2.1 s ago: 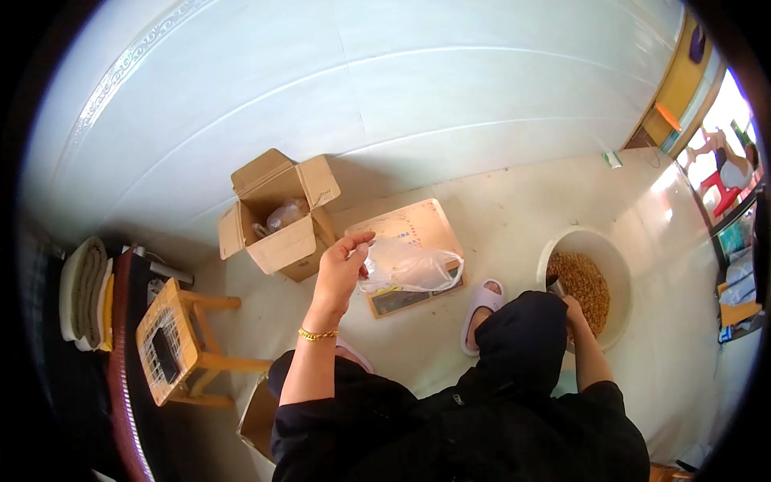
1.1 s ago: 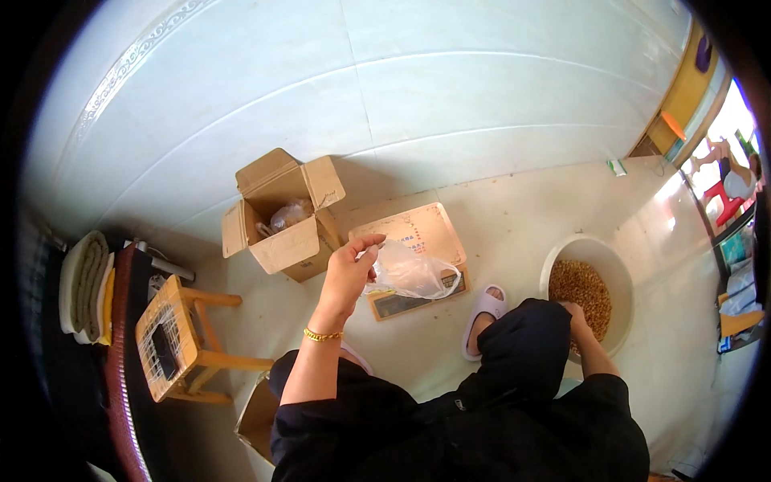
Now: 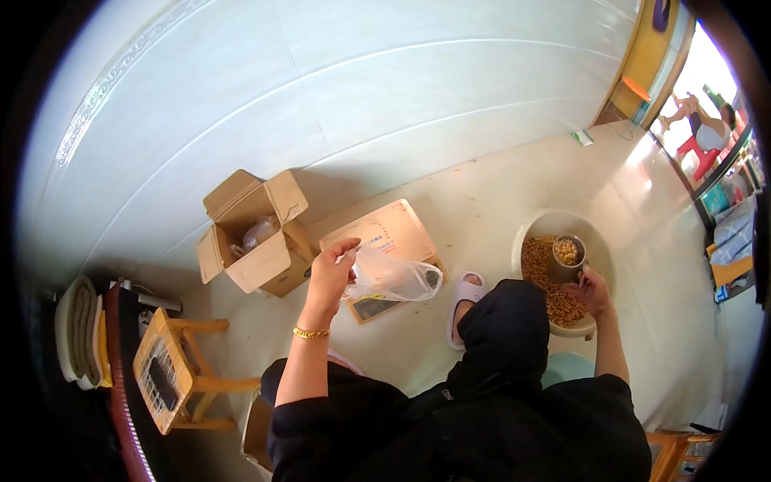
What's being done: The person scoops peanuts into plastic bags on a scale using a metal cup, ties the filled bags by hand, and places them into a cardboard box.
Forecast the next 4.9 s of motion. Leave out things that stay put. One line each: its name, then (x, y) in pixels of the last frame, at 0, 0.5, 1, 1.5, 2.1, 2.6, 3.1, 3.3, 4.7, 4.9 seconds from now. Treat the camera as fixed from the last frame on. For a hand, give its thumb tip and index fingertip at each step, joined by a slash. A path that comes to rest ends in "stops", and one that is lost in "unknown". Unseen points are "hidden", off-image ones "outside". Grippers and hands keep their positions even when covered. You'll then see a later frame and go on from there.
clear plastic bag: (390, 277) (379, 263) (344, 263) (404, 248) (387, 236) (359, 238) (364, 247) (370, 248) (381, 242) (381, 243)
metal cup: (567, 257) (425, 234) (382, 288) (374, 262) (396, 251) (388, 235) (384, 221) (383, 219) (537, 196) (582, 268)
left hand: (353, 252)/(359, 244) (348, 247)/(353, 236) (379, 277)/(388, 259) (383, 250)/(389, 236) (356, 219)/(360, 210) (334, 230)/(338, 227) (353, 240)/(357, 241) (354, 244)/(359, 244) stops
right hand: (587, 266)/(583, 280) (461, 229)/(467, 247) (360, 272)/(363, 281) (377, 263)/(376, 270) (395, 243)/(402, 254) (389, 240)/(396, 235) (393, 229)/(392, 229) (395, 230)/(392, 230) (560, 208)/(552, 219) (585, 264)/(591, 269)

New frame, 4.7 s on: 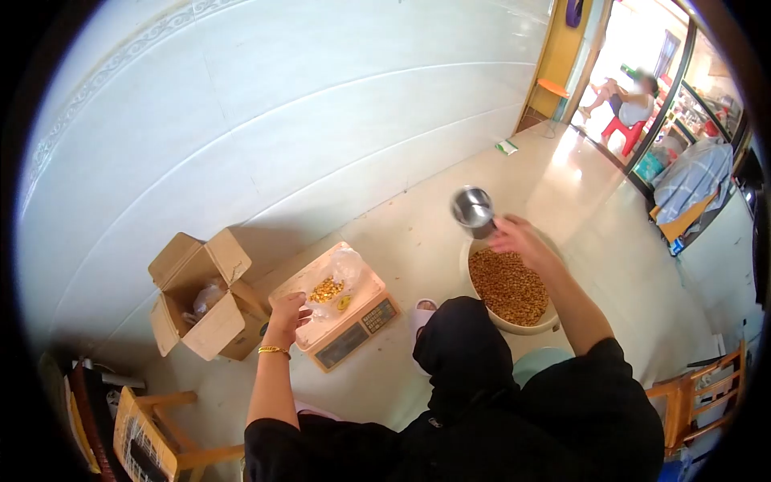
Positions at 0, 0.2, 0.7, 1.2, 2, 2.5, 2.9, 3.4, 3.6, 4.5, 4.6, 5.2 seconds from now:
clear plastic bag: (330, 287) (332, 287) (345, 284) (344, 283) (331, 284) (322, 289) (313, 300) (328, 288) stops
metal cup: (473, 211) (532, 267) (494, 297) (501, 299) (508, 255) (342, 232) (307, 272) (339, 271) (327, 279) (330, 263) (326, 267) (324, 269)
right hand: (498, 216)/(492, 228) (533, 262)/(541, 266) (492, 312)/(499, 307) (500, 304)/(507, 305) (527, 260)/(524, 267) (366, 225)/(372, 242) (315, 263)/(330, 276) (337, 270)/(351, 269) (328, 282)/(342, 277) (339, 280)/(341, 271) (337, 283)/(339, 275) (333, 286)/(338, 278)

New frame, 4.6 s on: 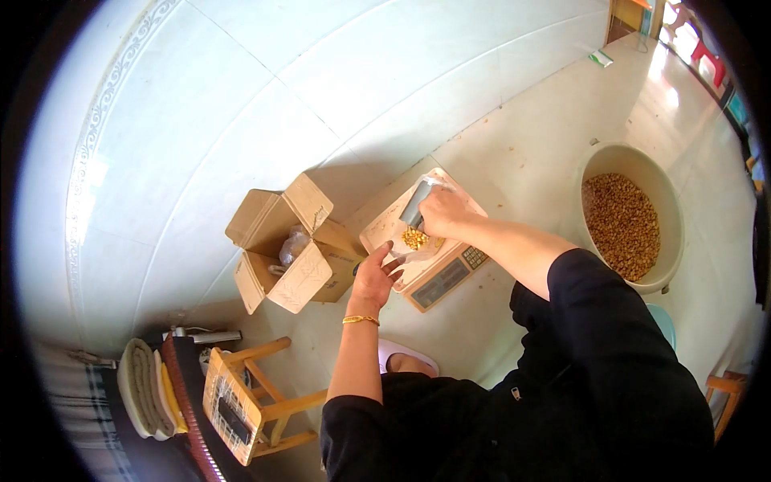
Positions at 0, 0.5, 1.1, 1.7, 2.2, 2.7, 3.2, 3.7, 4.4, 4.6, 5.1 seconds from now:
metal cup: (417, 205) (414, 206) (414, 201) (412, 200) (411, 201) (399, 208) (400, 193) (417, 201) stops
left hand: (387, 245)/(394, 242) (386, 244)/(393, 241) (388, 244)/(394, 242) (372, 242)/(377, 240) (379, 246)/(382, 246) (424, 297)/(421, 291) (421, 266)/(406, 230) (401, 275)/(390, 265) (457, 310)/(463, 284) (497, 341)/(507, 320) (477, 326)/(477, 326)
right hand: (431, 222)/(432, 212) (426, 226)/(432, 216) (427, 221)/(431, 210) (427, 222)/(429, 209) (425, 220)/(428, 210) (405, 205)/(421, 203) (408, 188)/(418, 192) (425, 217)/(431, 204) (426, 221)/(429, 207) stops

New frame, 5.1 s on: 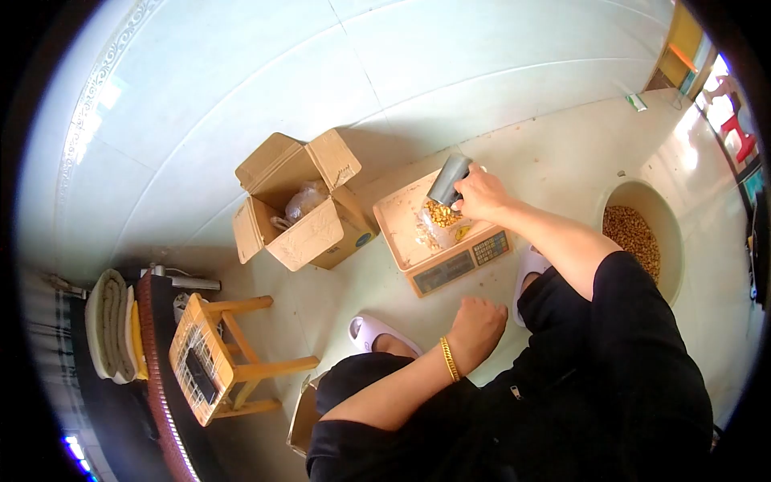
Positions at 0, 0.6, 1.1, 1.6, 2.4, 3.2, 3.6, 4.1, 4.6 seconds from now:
clear plastic bag: (443, 221) (443, 221) (443, 221) (443, 221) (443, 221) (439, 193) (439, 213) (430, 207) (442, 209)
metal cup: (449, 181) (453, 177) (450, 178) (521, 147) (617, 258) stops
left hand: (493, 317)/(493, 316) (493, 314)/(493, 315) (488, 312)/(489, 313) (475, 311)/(475, 308) (432, 242)/(429, 216) (400, 192)/(399, 193) (424, 205)/(420, 201) (419, 211)/(422, 209) (444, 217)/(444, 204)
right hand: (459, 205)/(463, 193) (462, 201)/(466, 189) (458, 197)/(463, 189) (545, 142)/(547, 149) (586, 192)/(590, 190) (454, 154)/(455, 160) (434, 226)/(424, 211) (422, 205)/(430, 220) (437, 205)/(435, 207)

